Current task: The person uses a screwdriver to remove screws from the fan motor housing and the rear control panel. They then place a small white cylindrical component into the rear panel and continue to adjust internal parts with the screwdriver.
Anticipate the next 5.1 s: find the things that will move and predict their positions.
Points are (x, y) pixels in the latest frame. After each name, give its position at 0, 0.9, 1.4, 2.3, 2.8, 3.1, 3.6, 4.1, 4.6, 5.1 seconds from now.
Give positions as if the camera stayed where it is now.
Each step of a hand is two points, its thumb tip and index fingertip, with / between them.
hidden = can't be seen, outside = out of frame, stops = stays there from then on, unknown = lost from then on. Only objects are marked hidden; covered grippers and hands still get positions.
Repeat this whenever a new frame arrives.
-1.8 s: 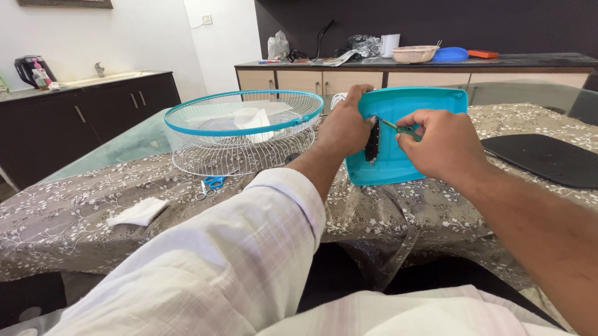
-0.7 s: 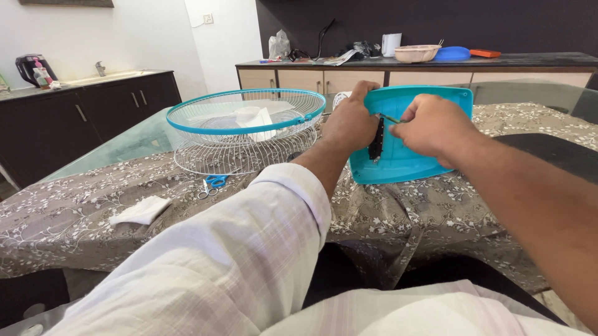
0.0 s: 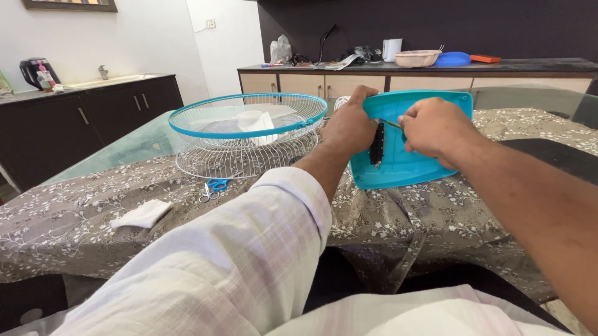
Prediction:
green-handled screwdriver: (398, 126) (405, 182) (403, 184) (375, 197) (360, 198) (285, 176) (276, 202) (281, 199) stops
white cylindrical capacitor with wires: hidden hidden hidden hidden (269, 189) (269, 189) (269, 189) (266, 168) (293, 171) (291, 173)
left hand: (374, 124)/(372, 94) (388, 125)/(392, 114) (393, 118)/(383, 116) (298, 191)/(305, 188) (349, 201)/(358, 189) (286, 179)/(289, 173) (281, 202)/(279, 193) (272, 179)/(274, 176) (290, 172)/(293, 164) (289, 171)/(295, 171)
right hand: (404, 119)/(406, 130) (404, 188)/(409, 182) (405, 187)/(409, 187) (373, 197)/(376, 191) (369, 197)/(369, 179) (411, 178)/(419, 164) (424, 196)/(434, 186) (423, 198)/(433, 193) (350, 193)/(344, 180) (334, 210)/(325, 183)

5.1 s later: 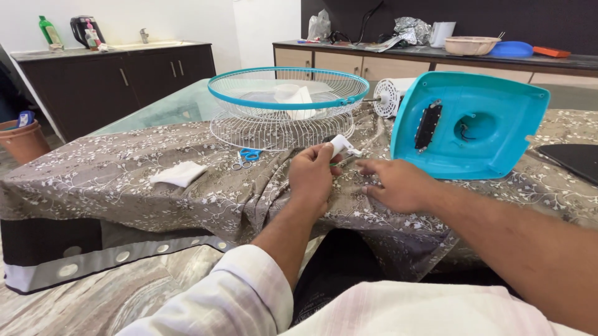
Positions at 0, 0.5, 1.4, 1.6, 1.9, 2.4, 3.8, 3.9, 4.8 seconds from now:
white cylindrical capacitor with wires: (336, 146) (338, 145) (343, 150) (351, 154) (356, 156) (433, 139) (483, 130) (489, 139) (488, 143)
left hand: (330, 146)/(335, 147) (331, 145)/(333, 144) (341, 154)/(340, 146) (348, 160)/(347, 151) (355, 164)/(348, 150) (429, 150)/(426, 135) (469, 139)/(472, 120) (481, 139)/(476, 125) (483, 150)/(475, 132)
right hand: (370, 191)/(363, 163) (383, 180)/(374, 167) (379, 178)/(380, 176) (406, 168)/(403, 166) (467, 175)/(466, 177) (485, 172)/(474, 173) (502, 169)/(500, 167) (506, 165)/(503, 163) (500, 143)/(500, 138)

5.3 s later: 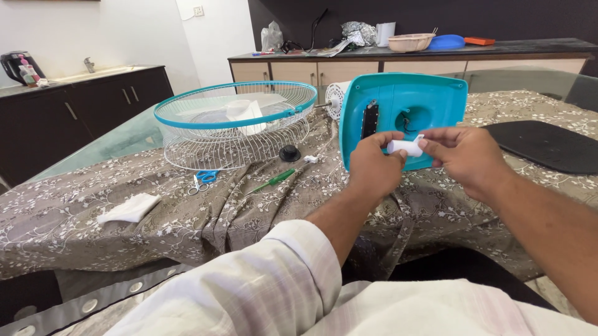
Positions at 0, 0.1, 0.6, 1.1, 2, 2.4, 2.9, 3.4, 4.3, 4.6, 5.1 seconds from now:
green-handled screwdriver: (274, 181) (274, 181) (274, 181) (281, 177) (292, 136) (303, 125) (365, 119) (396, 130) stops
white cylindrical capacitor with wires: (406, 147) (404, 152) (398, 170) (403, 172) (398, 128) (398, 127) (397, 127) (407, 125) (406, 124) (409, 125) (410, 128)
left hand: (406, 152)/(404, 138) (404, 157)/(401, 143) (398, 170)/(387, 156) (279, 171)/(267, 174) (285, 140)/(295, 148) (302, 129)/(304, 135) (374, 120)/(373, 137) (398, 113)/(413, 114) (394, 108)/(406, 115) (393, 110)/(406, 115) (398, 112)/(411, 119)
right hand: (421, 146)/(418, 141) (418, 146)/(416, 148) (412, 162)/(409, 165) (418, 165)/(414, 166) (409, 118)/(408, 116) (408, 119)/(409, 117) (408, 117)/(407, 118) (416, 116)/(415, 116) (422, 115)/(420, 116) (430, 115)/(431, 117) (418, 124)/(431, 114)

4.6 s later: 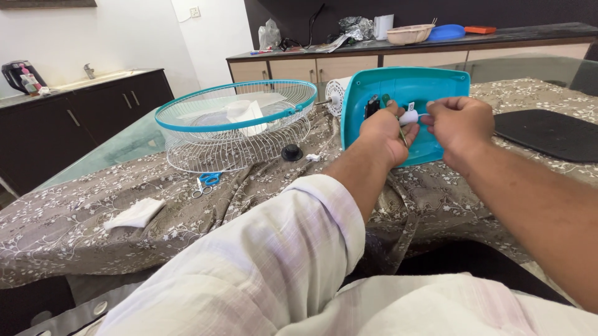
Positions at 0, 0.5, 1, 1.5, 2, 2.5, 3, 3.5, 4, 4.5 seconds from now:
green-handled screwdriver: (396, 121) (399, 124) (403, 124) (398, 140) (393, 145) (403, 148) (479, 139) (453, 135) (457, 110) (442, 115)
white cylindrical capacitor with wires: (408, 117) (410, 120) (415, 139) (409, 151) (404, 163) (402, 162) (400, 160) (402, 138) (410, 120) (408, 120)
left hand: (391, 102)/(406, 107) (397, 104)/(410, 110) (409, 128)/(414, 135) (407, 141)/(410, 145) (406, 148)/(408, 154) (414, 156)/(408, 154) (396, 149)/(402, 145) (409, 132)/(390, 128) (420, 119)/(404, 122) (418, 117)/(403, 121)
right hand: (429, 106)/(430, 107) (418, 115)/(430, 105) (420, 130)/(417, 132) (411, 143)/(414, 150) (411, 155)/(410, 160) (400, 140)/(400, 139) (505, 127)/(491, 139) (466, 141)/(458, 134) (464, 117)/(460, 109) (453, 118)/(446, 114)

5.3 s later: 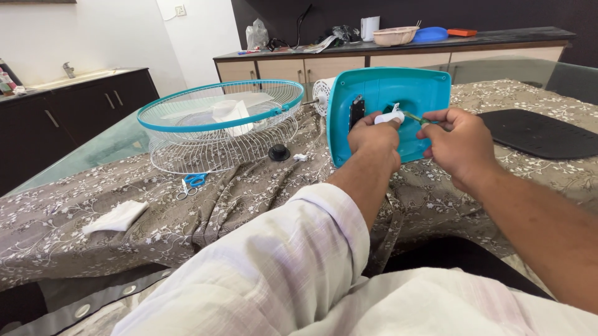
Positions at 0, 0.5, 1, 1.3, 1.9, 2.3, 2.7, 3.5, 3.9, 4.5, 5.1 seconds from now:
green-handled screwdriver: (422, 121) (422, 121) (422, 120) (422, 119) (420, 120) (422, 125) (417, 117) (414, 112) stops
right hand: (424, 129)/(422, 120) (422, 128)/(423, 119) (423, 128)/(422, 121) (423, 126)/(421, 119) (425, 119)/(417, 129) (429, 121)/(423, 130) (419, 117)/(423, 131) (423, 113)/(436, 133) (422, 114)/(421, 113) (422, 115)/(423, 117) (420, 116)/(425, 130)

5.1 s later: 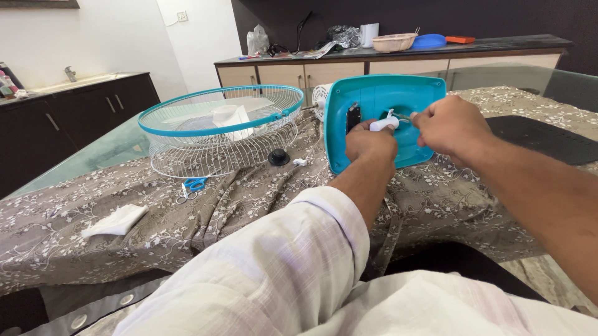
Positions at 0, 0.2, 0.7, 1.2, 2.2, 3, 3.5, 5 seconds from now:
green-handled screwdriver: (409, 119) (415, 124) (415, 124) (409, 121) (409, 124) (422, 114) hidden (283, 161)
left hand: (394, 127)/(379, 125) (392, 126)/(378, 124) (387, 126)/(370, 121) (378, 124)/(366, 120) (380, 129)/(367, 123) (376, 133)/(365, 128) (329, 144)/(325, 144) (270, 168)/(274, 174)
right hand: (419, 121)/(424, 134) (415, 114)/(410, 128) (416, 117)/(408, 130) (413, 119)/(406, 125) (411, 118)/(401, 129) (423, 101)/(414, 124) (499, 84)/(513, 83) (379, 188)/(384, 174)

